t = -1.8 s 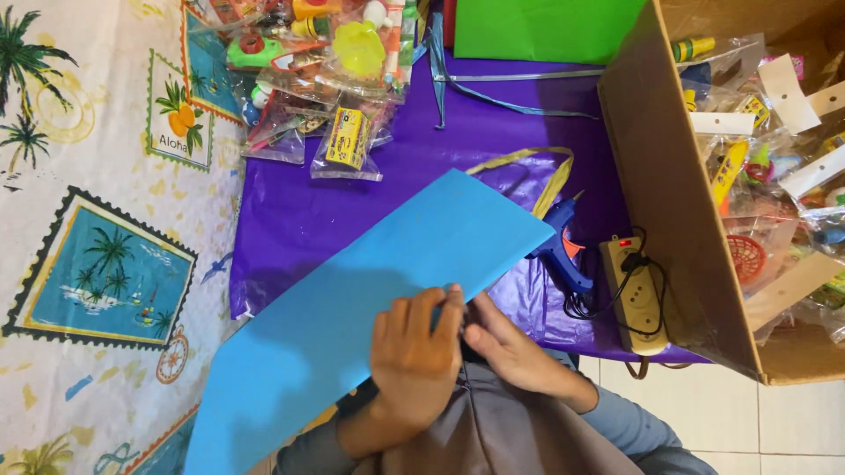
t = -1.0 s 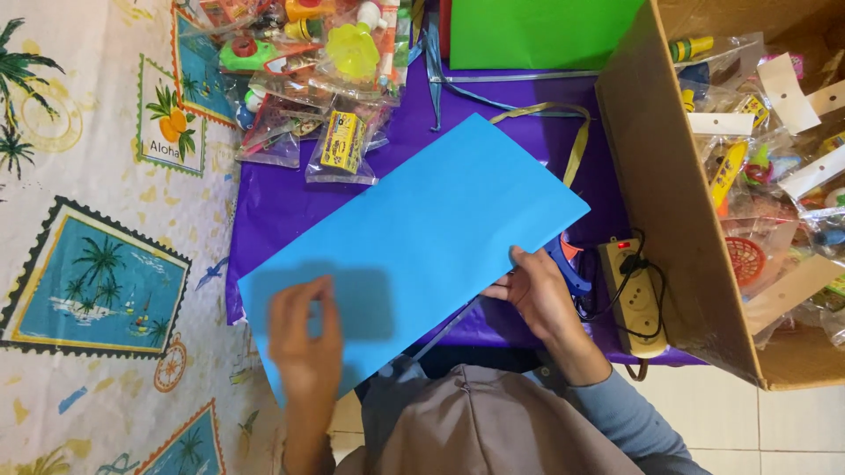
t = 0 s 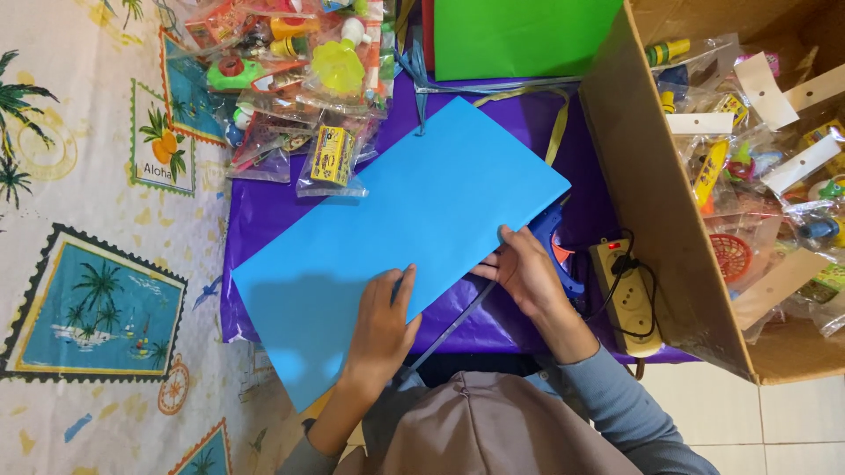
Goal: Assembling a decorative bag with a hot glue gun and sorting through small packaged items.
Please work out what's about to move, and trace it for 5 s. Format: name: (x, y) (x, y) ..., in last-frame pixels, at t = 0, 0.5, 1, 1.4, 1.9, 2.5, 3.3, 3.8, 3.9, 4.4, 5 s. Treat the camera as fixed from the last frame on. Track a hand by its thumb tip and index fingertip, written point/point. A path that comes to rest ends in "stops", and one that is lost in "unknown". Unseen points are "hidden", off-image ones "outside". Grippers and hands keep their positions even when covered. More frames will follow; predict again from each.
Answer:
light blue paper sheet: (396, 240) (399, 220) (399, 208) (404, 217) (420, 213) (440, 209) stops
left hand: (417, 310)/(413, 268) (420, 285)/(417, 241) (423, 272)/(419, 230) (428, 286)/(425, 245) (461, 280)/(453, 244) (321, 306)/(299, 293) (316, 300)/(303, 290) (330, 292)/(304, 277) (331, 294)/(303, 280) (295, 327)/(287, 317) (290, 302)/(290, 292)
right hand: (504, 227)/(492, 216) (507, 203)/(498, 194) (509, 190)/(501, 184) (515, 205)/(505, 191) (541, 262)/(539, 215) (694, 269)/(708, 248) (559, 284)/(546, 245) (474, 304)/(464, 278) (458, 307)/(444, 282) (452, 316)/(436, 284) (445, 320)/(430, 285)

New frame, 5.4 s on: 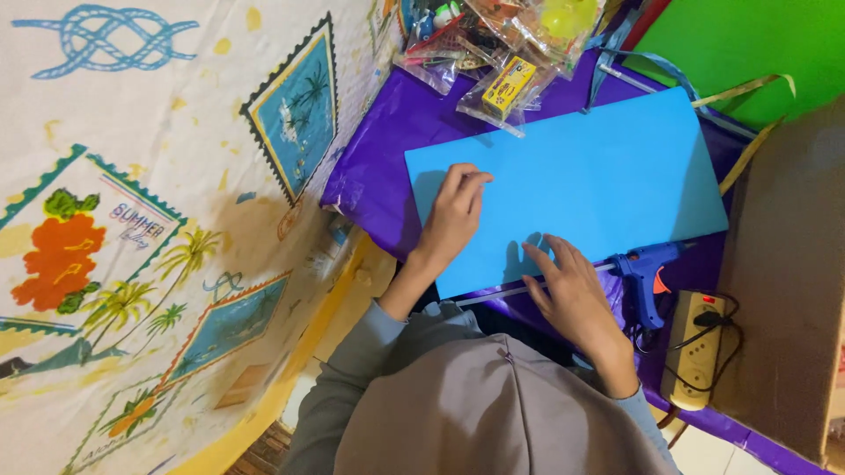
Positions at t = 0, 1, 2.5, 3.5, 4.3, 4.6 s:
left hand: (480, 186)/(491, 180) (603, 223)/(608, 227) (605, 251)/(613, 253) (800, 336)/outside (783, 343)/outside (787, 339)/(839, 317)
right hand: (527, 279)/(525, 245) (608, 252)/(610, 229) (683, 397)/(696, 417) outside outside outside

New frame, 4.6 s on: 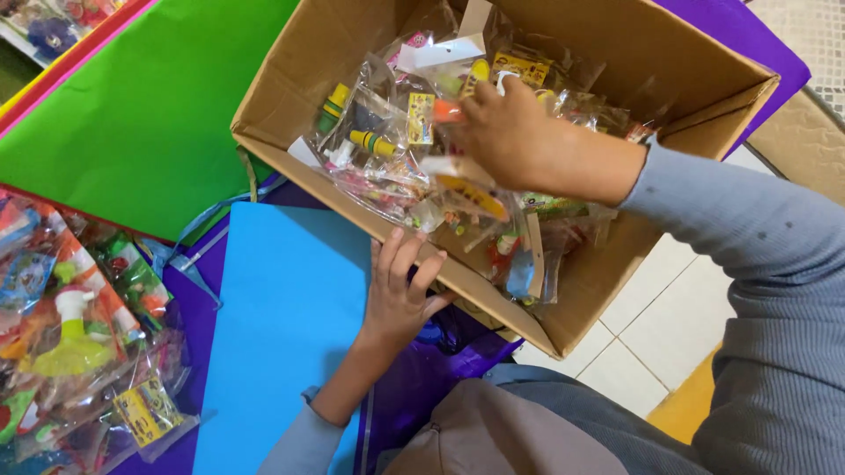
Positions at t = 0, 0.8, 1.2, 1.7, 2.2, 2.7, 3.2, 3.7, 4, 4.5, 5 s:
small clear bag with tiny multicolored toy: hidden hidden hidden hidden hidden (423, 201) (400, 193) (367, 184) (374, 185) (321, 187) (318, 189)
packet with yellow skateboard and orange toy: (458, 90) (444, 72) stops
packet with red toy net: hidden (519, 149) (506, 141) (490, 124) stops
left hand: (459, 279)/(439, 259) (461, 278)/(438, 251) (461, 277)/(438, 253) (462, 278)/(437, 252) (462, 280)/(437, 251) (459, 279)/(437, 251) (419, 239)/(358, 196) (378, 168)/(359, 172) (394, 177)/(374, 175) (295, 194)/(314, 199) (286, 211)/(321, 207)
right hand: (494, 179)/(449, 134) (457, 209)/(454, 210) (468, 210)/(469, 207) (468, 209)/(463, 200) (468, 237)/(466, 233) (461, 185)/(435, 183) (423, 173)/(401, 178) (400, 154)/(367, 90) (416, 185)/(387, 156) (411, 209)/(405, 208) (422, 220)/(411, 211)

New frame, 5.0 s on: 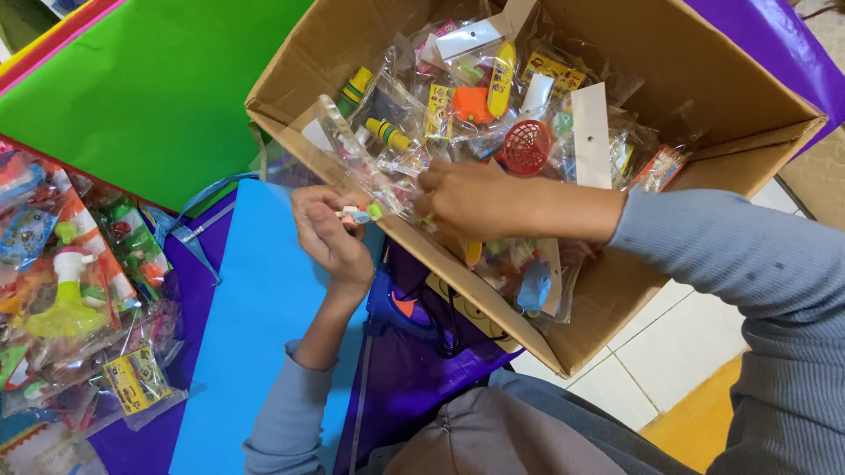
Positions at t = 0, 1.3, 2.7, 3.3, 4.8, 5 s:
right hand: (442, 225)/(431, 214) (410, 141)/(412, 153) (485, 195)/(484, 201) (438, 212)/(434, 207) (476, 227)/(433, 208) (496, 177)/(494, 173)

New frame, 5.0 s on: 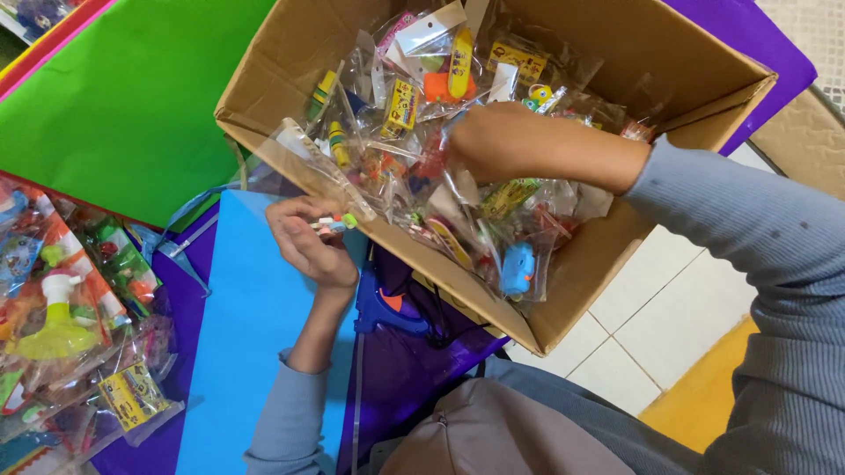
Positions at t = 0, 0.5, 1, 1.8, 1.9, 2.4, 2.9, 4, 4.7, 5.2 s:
blue hot glue gun: (378, 307) (378, 307) (378, 307) (378, 307) (378, 307) (374, 304) (375, 311) (266, 464) (319, 450) (311, 453)
small clear bag with tiny multicolored toy: (321, 193) (326, 191) (339, 191) (249, 356) (252, 358) outside outside outside outside outside
left hand: (284, 220)/(319, 215) (290, 214)/(318, 214) (324, 208)/(322, 209) (258, 386)/(251, 361) (261, 390)/(255, 360) outside/(232, 470) outside outside outside outside
right hand: (471, 167)/(469, 164) (485, 189)/(482, 189) (491, 169)/(424, 158) (442, 305)/(377, 287) (413, 390)/(360, 378) (391, 345)/(375, 307) (392, 347)/(365, 302) outside outside outside

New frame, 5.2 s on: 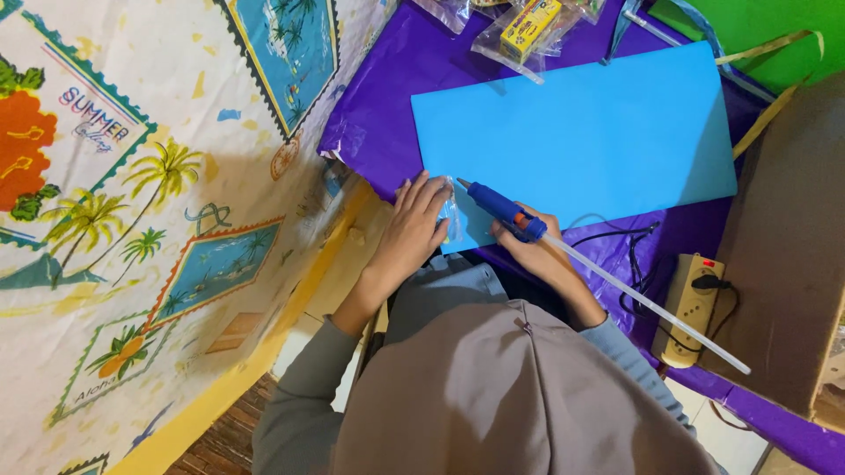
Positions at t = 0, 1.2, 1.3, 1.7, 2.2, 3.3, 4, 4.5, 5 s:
blue hot glue gun: (504, 211) (498, 218) (498, 216) (494, 215) (489, 215) stops
left hand: (450, 215)/(450, 186) (441, 234)/(446, 195) (442, 236)/(445, 195) (441, 240)/(445, 201) (438, 229)/(437, 188) stops

